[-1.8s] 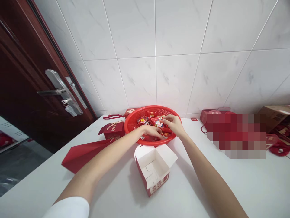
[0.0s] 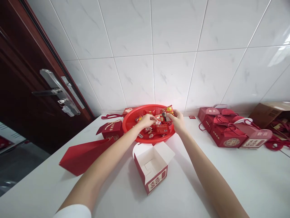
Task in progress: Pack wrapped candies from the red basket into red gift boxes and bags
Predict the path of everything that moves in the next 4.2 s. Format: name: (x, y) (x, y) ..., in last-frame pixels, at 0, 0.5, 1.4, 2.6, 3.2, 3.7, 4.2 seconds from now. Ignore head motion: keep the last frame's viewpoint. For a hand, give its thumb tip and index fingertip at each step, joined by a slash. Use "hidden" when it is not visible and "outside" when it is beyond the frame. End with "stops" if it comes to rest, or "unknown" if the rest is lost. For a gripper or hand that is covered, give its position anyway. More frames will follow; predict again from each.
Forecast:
small red gift box with white lining: (152, 168) (152, 168) (152, 168) (152, 168) (152, 168) (150, 175) (150, 174)
handful of red and yellow wrapped candies: (168, 113) (169, 114) (166, 116) (167, 114) (160, 122) (149, 159) (151, 150)
left hand: (155, 124)/(157, 123) (150, 138)/(152, 136) (160, 118)/(162, 112) (155, 122)/(149, 124) (154, 137)/(149, 131) (134, 172)/(141, 156) (133, 175)/(139, 159)
right hand: (167, 113)/(168, 111) (167, 113)/(169, 112) (160, 116)/(164, 116) (162, 115)/(163, 113) (159, 130)/(157, 122) (145, 169)/(145, 163) (145, 159)/(147, 150)

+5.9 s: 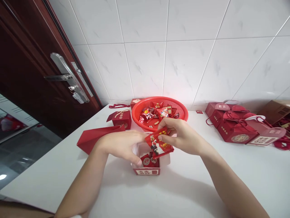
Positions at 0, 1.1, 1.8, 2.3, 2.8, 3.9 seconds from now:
small red gift box with white lining: (148, 162) (144, 162) (146, 160) (147, 159) (151, 162) (162, 165)
handful of red and yellow wrapped candies: (159, 145) (146, 155) (149, 151) hidden hidden hidden
left hand: (142, 163)/(152, 151) (136, 157)/(156, 136) (140, 144)/(152, 133) (142, 143)/(142, 139) (151, 151)/(145, 152) (162, 159)/(159, 154)
right hand: (161, 137)/(160, 135) (156, 145)/(152, 151) (156, 152)/(157, 152) (151, 158)/(152, 157) (158, 152)/(163, 151) (163, 165)/(166, 152)

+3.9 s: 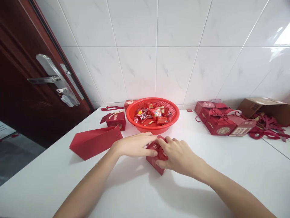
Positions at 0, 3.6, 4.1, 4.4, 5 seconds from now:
small red gift box with white lining: (158, 156) (247, 138) stops
tall red gift bag with window: (94, 142) (149, 146) (151, 146) (154, 150) (167, 154)
left hand: (157, 154)/(155, 150) (151, 124)/(145, 135) (156, 128)/(153, 135) (153, 125)/(151, 132) (176, 149)/(165, 149)

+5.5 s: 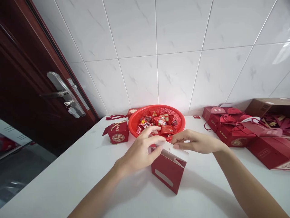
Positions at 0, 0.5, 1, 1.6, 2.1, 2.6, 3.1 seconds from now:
tall red gift bag with window: (169, 169) (162, 159) stops
left hand: (160, 144)/(166, 145) (154, 141)/(160, 143) (152, 126)/(155, 126) unknown
right hand: (173, 147)/(178, 152) (174, 121)/(175, 129) (163, 118)/(166, 122) (167, 117)/(167, 116) stops

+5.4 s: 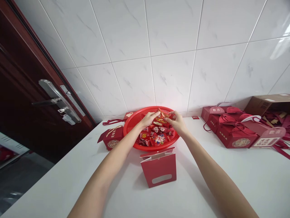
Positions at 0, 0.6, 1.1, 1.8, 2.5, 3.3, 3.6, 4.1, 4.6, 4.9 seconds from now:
handful of red and gold wrapped candies: (162, 117) (162, 120) (162, 120) (162, 120) (163, 119) (165, 117) (167, 115) (164, 117) (167, 114) (167, 114)
right hand: (164, 118)/(168, 115) (163, 119)/(165, 118) (164, 119)/(166, 117) (163, 120)/(166, 118) (163, 118)/(166, 117) (165, 116)/(168, 114) (168, 113)/(171, 114) stops

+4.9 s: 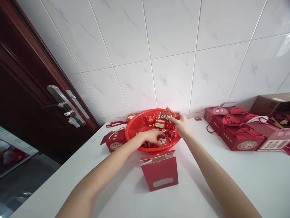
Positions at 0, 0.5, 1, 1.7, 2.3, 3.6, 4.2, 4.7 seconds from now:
left hand: (161, 147)/(164, 141) (153, 129)/(155, 126) (150, 150)/(150, 147) (145, 151)/(146, 146) (156, 131)/(153, 131) (157, 130)/(154, 128) (151, 127)/(151, 123) (148, 133)/(147, 134)

